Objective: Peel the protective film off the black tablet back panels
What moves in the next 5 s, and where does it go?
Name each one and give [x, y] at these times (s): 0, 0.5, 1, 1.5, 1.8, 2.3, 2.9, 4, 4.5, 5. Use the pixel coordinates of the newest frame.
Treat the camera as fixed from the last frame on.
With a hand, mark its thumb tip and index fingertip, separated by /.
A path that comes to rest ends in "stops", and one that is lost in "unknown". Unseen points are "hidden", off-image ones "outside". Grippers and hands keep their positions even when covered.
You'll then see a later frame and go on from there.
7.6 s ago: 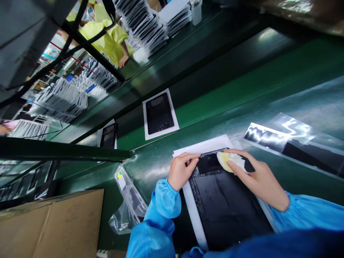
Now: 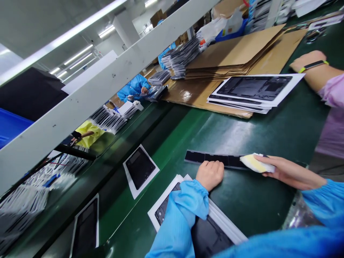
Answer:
yellow and white wiping pad: [257, 163] [268, 172] [280, 181] [246, 177] [249, 179] [245, 179] [241, 179] hidden [190, 187] [177, 195]
small black film patch: hidden hidden hidden hidden hidden hidden [227, 176] [171, 201] [172, 205] [169, 206]
left hand: [220, 166]/[222, 164] [219, 166]/[219, 168] [218, 168]/[220, 170] [212, 170]/[214, 162] [210, 169]/[212, 166] [213, 168]/[217, 163] [222, 184]/[226, 177] [160, 203]/[163, 202] [162, 205]/[165, 204] [162, 205]/[165, 204]

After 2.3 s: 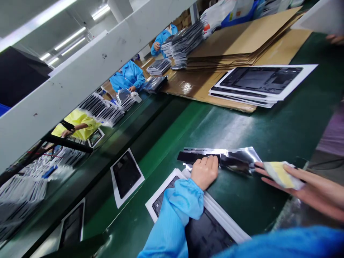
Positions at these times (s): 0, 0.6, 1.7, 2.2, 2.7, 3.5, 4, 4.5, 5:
yellow and white wiping pad: [245, 174] [241, 174] hidden [188, 181] [175, 188] stops
small black film patch: hidden [226, 171] [170, 194] [172, 197] stops
left hand: [212, 163]/[217, 157] [221, 179]/[225, 172] [157, 195]/[160, 194] [159, 198]/[162, 196] [159, 198]/[163, 197] [160, 197]/[163, 196] [161, 198]/[163, 195] stops

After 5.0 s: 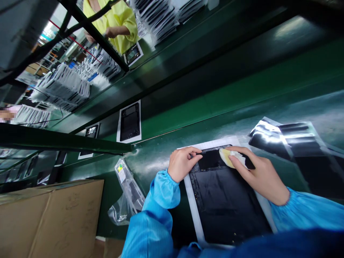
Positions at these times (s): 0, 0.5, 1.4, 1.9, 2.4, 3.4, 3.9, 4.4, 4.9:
yellow and white wiping pad: [232, 158] [232, 158] [232, 158] [231, 158] [231, 157] [234, 160] [235, 161] [261, 171] [253, 192]
small black film patch: [210, 159] [210, 159] [211, 159] [210, 159] [210, 158] [211, 160] [211, 160] [211, 160] [229, 163]
left hand: [200, 156]/[202, 153] [200, 156]/[201, 153] [200, 154]/[202, 152] [199, 155]/[201, 153] [198, 159]/[198, 154] [190, 167]/[205, 164] [190, 165]/[206, 164] [208, 151]/[206, 150] [210, 150]/[211, 140]

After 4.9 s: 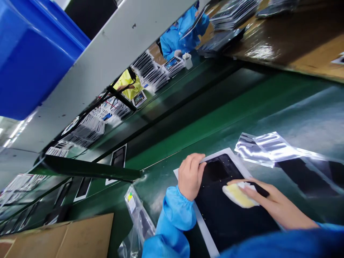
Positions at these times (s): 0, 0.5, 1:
black tablet back panel on white sheet: [230, 204] [202, 149] [164, 137]
small black film patch: [215, 171] [198, 124] hidden
left hand: [201, 163]/[201, 155] [179, 153]/[181, 154] [176, 134]/[176, 129]

